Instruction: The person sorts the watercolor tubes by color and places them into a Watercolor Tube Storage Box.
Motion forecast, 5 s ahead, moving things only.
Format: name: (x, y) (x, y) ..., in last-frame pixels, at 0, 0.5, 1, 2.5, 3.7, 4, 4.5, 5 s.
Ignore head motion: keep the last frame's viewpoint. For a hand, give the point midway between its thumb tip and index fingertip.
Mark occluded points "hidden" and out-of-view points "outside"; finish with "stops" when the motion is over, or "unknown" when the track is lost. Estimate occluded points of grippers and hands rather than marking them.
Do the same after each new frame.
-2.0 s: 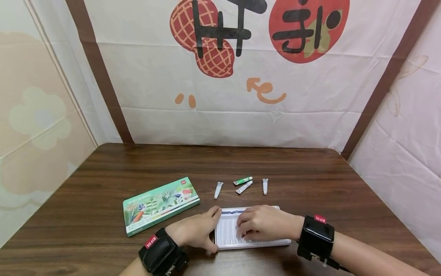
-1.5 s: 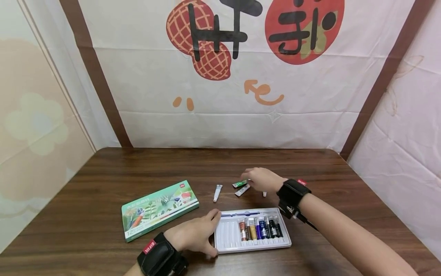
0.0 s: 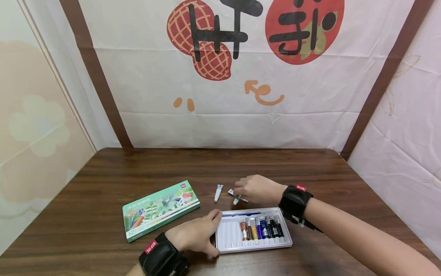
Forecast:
green paint tube: (238, 199) (240, 234) (241, 236) (239, 231) stops
white paint tube: (265, 190) (265, 190) (265, 190) (265, 190) (263, 190) (264, 190) (245, 200) (234, 232)
right hand: (229, 197) (230, 229) (231, 234) (229, 237) (255, 190) (254, 191) (236, 199) (227, 225)

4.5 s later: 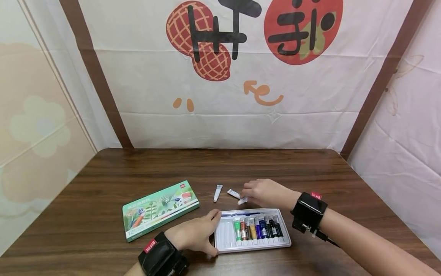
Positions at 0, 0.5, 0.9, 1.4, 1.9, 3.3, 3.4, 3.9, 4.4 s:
white paint tube: (244, 200) (232, 232) (234, 237) (233, 234) stops
white paint tube: (236, 195) (236, 195) (236, 195) (236, 195) (236, 195) (229, 206) (228, 214) (228, 237) (228, 236)
right hand: (235, 199) (226, 225) (225, 234) (223, 240) (222, 239) (222, 205) (221, 211) (220, 230) (218, 239)

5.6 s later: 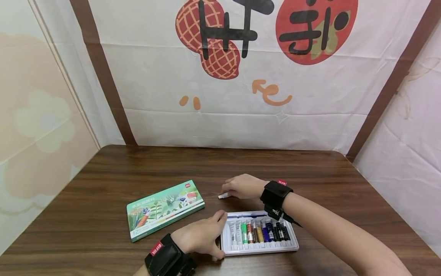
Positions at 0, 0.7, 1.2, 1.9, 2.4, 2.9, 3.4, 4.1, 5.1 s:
white paint tube: (225, 195) (225, 198) (233, 228) (228, 241) (228, 240) (227, 235) hidden hidden hidden
left hand: (220, 234) (220, 234) (219, 234) (217, 234) (217, 234) (218, 234) (236, 249) (244, 248) (248, 247)
right hand: (217, 195) (218, 199) (228, 227) (219, 240) (219, 242) (234, 230) (260, 241) (255, 245) (250, 246)

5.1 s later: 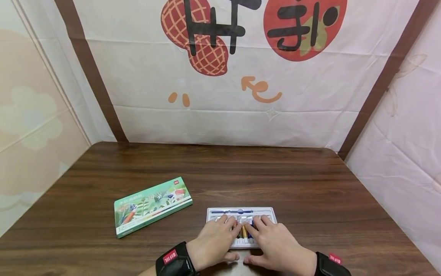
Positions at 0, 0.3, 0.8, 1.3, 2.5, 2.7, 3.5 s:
right hand: (234, 241) (247, 225) (251, 233) (255, 229) (256, 226) (257, 228) (248, 227)

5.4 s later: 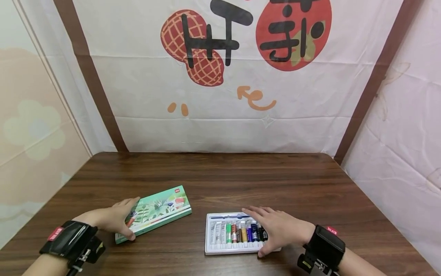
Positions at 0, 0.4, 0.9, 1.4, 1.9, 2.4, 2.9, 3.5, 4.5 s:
green illustrated box sleeve: hidden (158, 217) (185, 213) (196, 213) (199, 214) (206, 214) (207, 213) (209, 212) (220, 213)
white plastic paint tray: (242, 232) (247, 228) (262, 211) (260, 212) (255, 212) (250, 212) (249, 212) (246, 212) (257, 212)
green paint tube: (229, 232) (234, 228) (250, 210) (246, 211) (242, 213) hidden hidden hidden hidden
white paint tube: (223, 233) (229, 228) (245, 210) (242, 211) (238, 213) hidden hidden hidden hidden
white paint tube: (218, 233) (223, 229) (240, 209) (237, 210) hidden hidden hidden hidden hidden
white paint tube: (213, 233) (218, 229) (235, 208) (233, 211) hidden hidden hidden hidden hidden
right hand: (240, 230) (247, 225) (260, 211) (257, 211) (252, 211) (250, 210) (268, 210) (265, 210) (253, 211)

